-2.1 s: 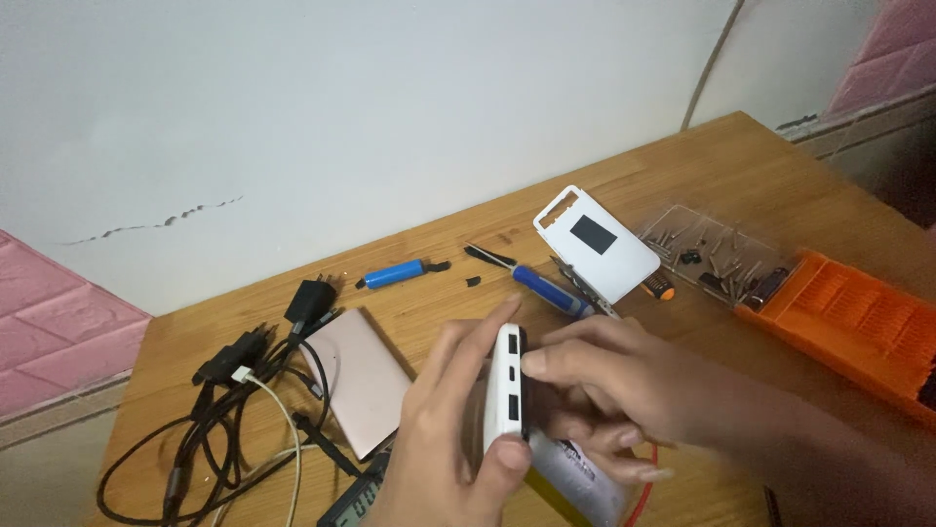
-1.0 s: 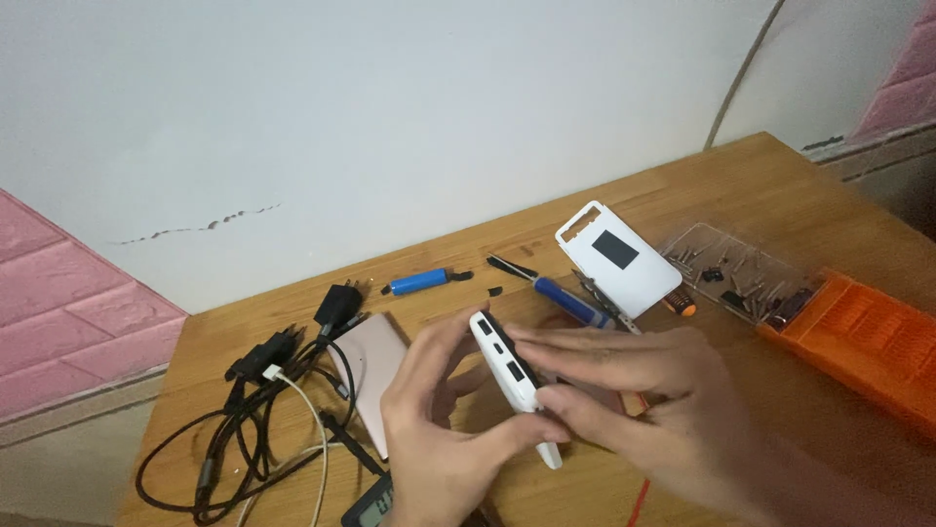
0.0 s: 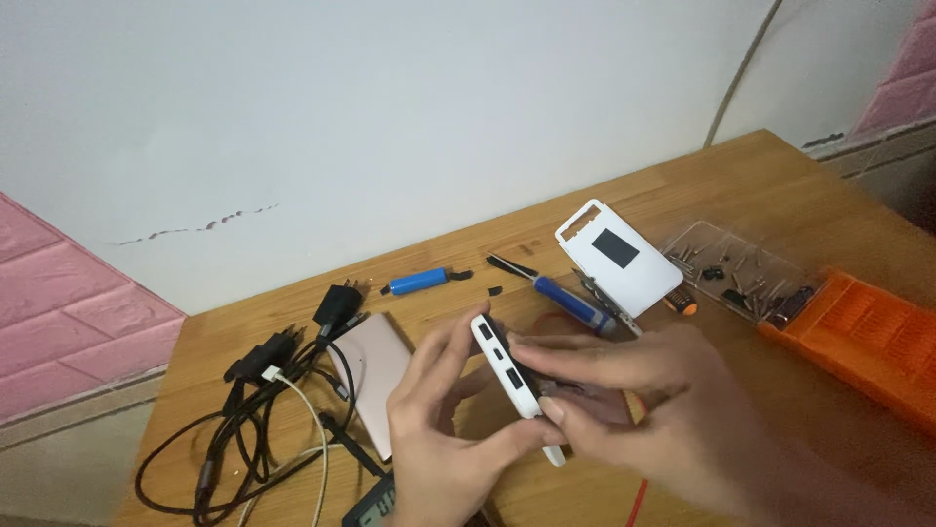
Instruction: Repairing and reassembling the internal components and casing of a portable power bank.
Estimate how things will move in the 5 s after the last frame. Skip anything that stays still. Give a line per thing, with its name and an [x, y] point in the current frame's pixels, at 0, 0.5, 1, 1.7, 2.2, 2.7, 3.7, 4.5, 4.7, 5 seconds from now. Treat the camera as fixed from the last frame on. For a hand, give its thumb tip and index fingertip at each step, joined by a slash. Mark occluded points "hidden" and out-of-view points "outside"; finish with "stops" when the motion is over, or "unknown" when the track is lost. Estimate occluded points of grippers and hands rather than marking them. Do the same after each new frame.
white power bank casing with circuit board and attached battery: [510, 375] [514, 373] [516, 373] [508, 375] [509, 372] [517, 377] [518, 382] [532, 390] [528, 385] [536, 383]
left hand: [565, 432]/[500, 315] [555, 416]/[488, 309] [561, 420]/[490, 308] [560, 428]/[486, 310] [556, 423]/[488, 308] [564, 431]/[497, 312] [570, 434]/[496, 316] [584, 449]/[521, 311] [579, 442]/[520, 306] [585, 440]/[530, 312]
right hand: [559, 433]/[522, 355] [566, 430]/[527, 352] [560, 429]/[552, 350] [554, 444]/[558, 373] [555, 438]/[516, 361] [554, 437]/[528, 370] [565, 431]/[532, 366] [575, 408]/[518, 338] [570, 392]/[519, 328] [572, 393]/[524, 347]

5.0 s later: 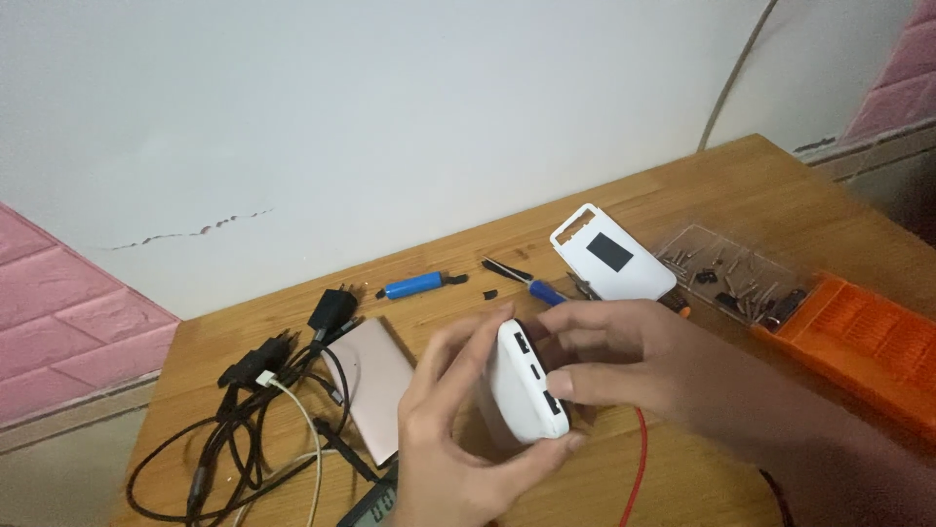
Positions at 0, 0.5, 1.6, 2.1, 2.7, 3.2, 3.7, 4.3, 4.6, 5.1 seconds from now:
white power bank casing with circuit board and attached battery: [526, 385] [526, 387] [527, 393] [529, 390] [527, 386] [521, 384] [513, 373] [511, 384] [524, 388] [490, 373]
left hand: [575, 441]/[520, 315] [576, 449]/[520, 317] [584, 464]/[520, 323] [586, 452]/[530, 324] [582, 447]/[528, 322] [576, 435]/[526, 322] [565, 427]/[476, 312] [579, 418]/[471, 336] [583, 415]/[470, 341] [561, 417]/[464, 345]
right hand: [563, 394]/[516, 349] [563, 391]/[513, 348] [556, 388]/[536, 413] [569, 399]/[554, 420] [562, 395]/[550, 425] [553, 381]/[547, 419] [499, 327]/[511, 367] [523, 351]/[574, 407] [536, 374]/[535, 411] [508, 399]/[494, 392]

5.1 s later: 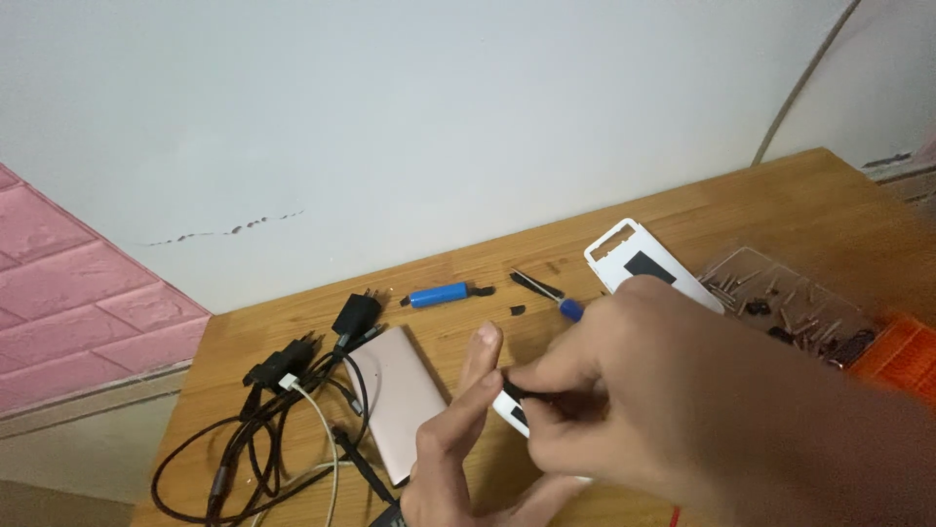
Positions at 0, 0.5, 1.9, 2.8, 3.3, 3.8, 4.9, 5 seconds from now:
left hand: [594, 466]/[495, 379] [581, 448]/[485, 381] [583, 445]/[482, 354] [577, 436]/[480, 352] [589, 452]/[483, 360] [586, 447]/[487, 365] [582, 438]/[469, 351] [581, 439]/[467, 352]
right hand: [539, 447]/[525, 435] [524, 429]/[524, 449] [547, 400]/[555, 431] [525, 410]/[541, 435] [547, 399]/[567, 444] [556, 415]/[560, 447] [560, 404]/[555, 430] [558, 414]/[543, 433]

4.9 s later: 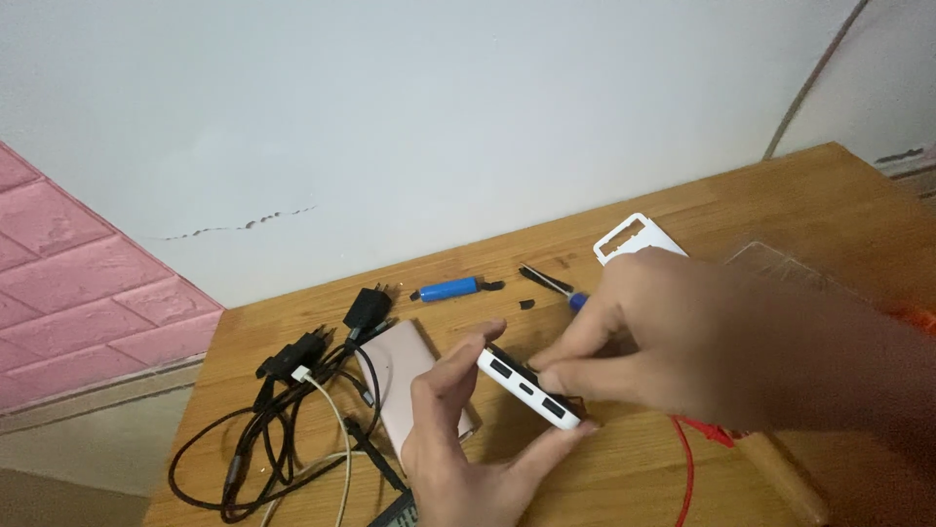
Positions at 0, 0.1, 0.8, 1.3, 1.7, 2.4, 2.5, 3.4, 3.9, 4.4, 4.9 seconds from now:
white power bank casing with circuit board and attached battery: [528, 388] [529, 387] [504, 377] [517, 380] [499, 368] [516, 376] [516, 383] [511, 383] [502, 376] [491, 369] [473, 355]
left hand: [591, 429]/[478, 342] [589, 429]/[475, 343] [566, 416]/[473, 352] [572, 421]/[482, 349] [567, 405]/[470, 341] [582, 422]/[479, 331] [583, 426]/[478, 336] [576, 428]/[475, 346] [562, 412]/[467, 341] [551, 406]/[463, 330] [532, 391]/[441, 326]
right hand: [569, 394]/[564, 420] [567, 403]/[552, 422] [542, 414]/[538, 418] [542, 400]/[558, 429] [531, 403]/[526, 406] [571, 385]/[557, 400] [576, 404]/[561, 422] [571, 424]/[580, 451] [547, 413]/[559, 426] [543, 425]/[561, 431] [528, 397]/[507, 382]

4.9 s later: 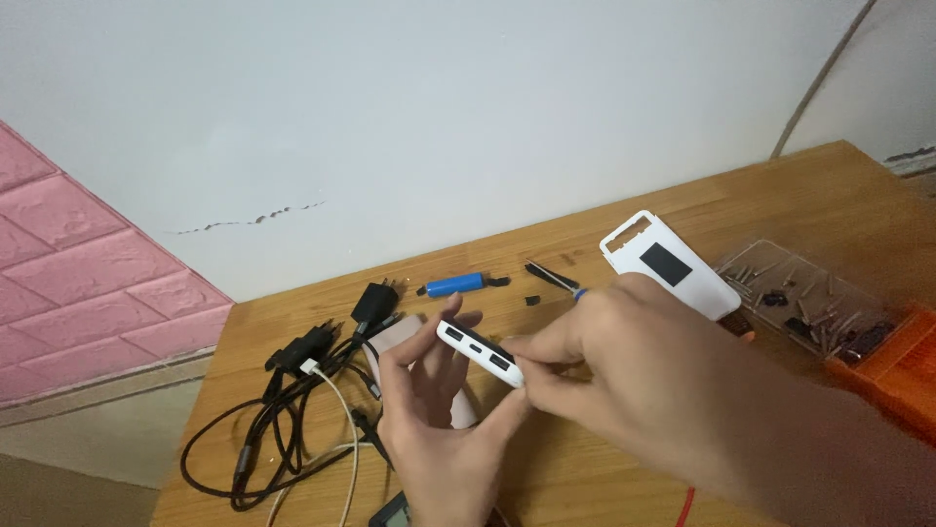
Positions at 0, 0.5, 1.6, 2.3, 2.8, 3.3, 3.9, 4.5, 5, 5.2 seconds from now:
white power bank casing with circuit board and attached battery: [481, 353] [498, 362] [549, 411] [565, 421] [517, 376] [510, 361] [456, 353] [488, 391] [457, 381] [458, 395]
left hand: [539, 390]/[449, 323] [555, 398]/[462, 318] [599, 439]/[502, 355] [626, 460]/[518, 367] [577, 431]/[493, 315] [542, 393]/[496, 296] [405, 370]/[469, 299] [431, 408]/[514, 340] [461, 372]/[490, 340] [470, 386]/[489, 351]
right hand: [536, 395]/[515, 380] [548, 390]/[537, 399] [573, 416]/[527, 382] [580, 394]/[556, 384] [575, 415]/[525, 338] [526, 419]/[490, 303] [488, 369]/[481, 300] [549, 373]/[537, 360] [498, 340]/[464, 334] [489, 356]/[455, 354]

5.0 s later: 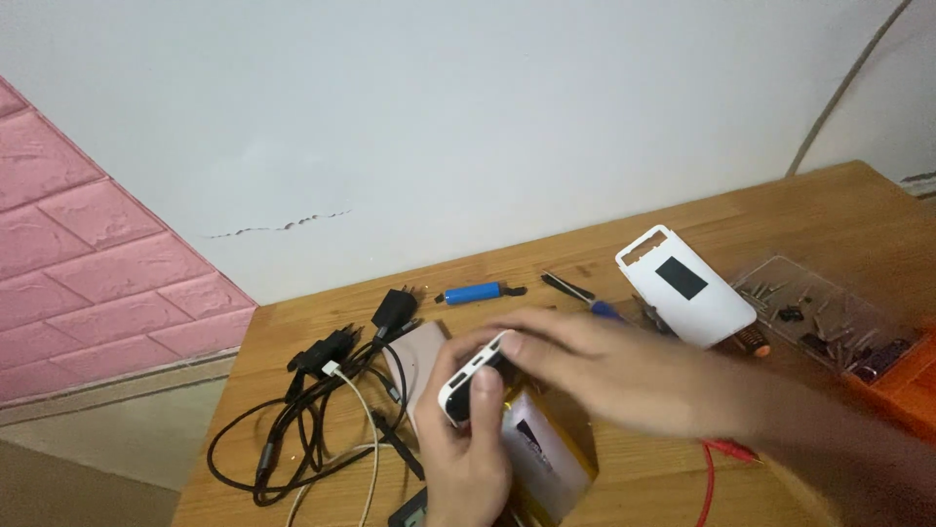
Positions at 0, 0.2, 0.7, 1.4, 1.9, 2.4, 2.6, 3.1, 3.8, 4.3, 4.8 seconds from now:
white power bank casing with circuit board and attached battery: [480, 384] [481, 396] [483, 406] [495, 413] [498, 422] [496, 407] [512, 414] [494, 406] [480, 402] [467, 391] [453, 390]
left hand: [485, 373]/[512, 344] [494, 386]/[512, 354] [468, 426]/[509, 373] [503, 412]/[518, 381] [518, 408]/[528, 387] [542, 402]/[529, 349] [558, 410]/[540, 350] [456, 422]/[544, 346] [450, 399]/[533, 338] [441, 379]/[505, 332] [431, 365]/[507, 350]
right hand: [520, 344]/[485, 338] [513, 359]/[477, 358] [526, 362]/[471, 356] [519, 379]/[471, 375] [526, 385]/[478, 383] [524, 359]/[491, 345] [552, 354]/[552, 363] [545, 423]/[540, 418] [533, 431]/[499, 413] [514, 419]/[470, 391] [517, 417]/[448, 395]

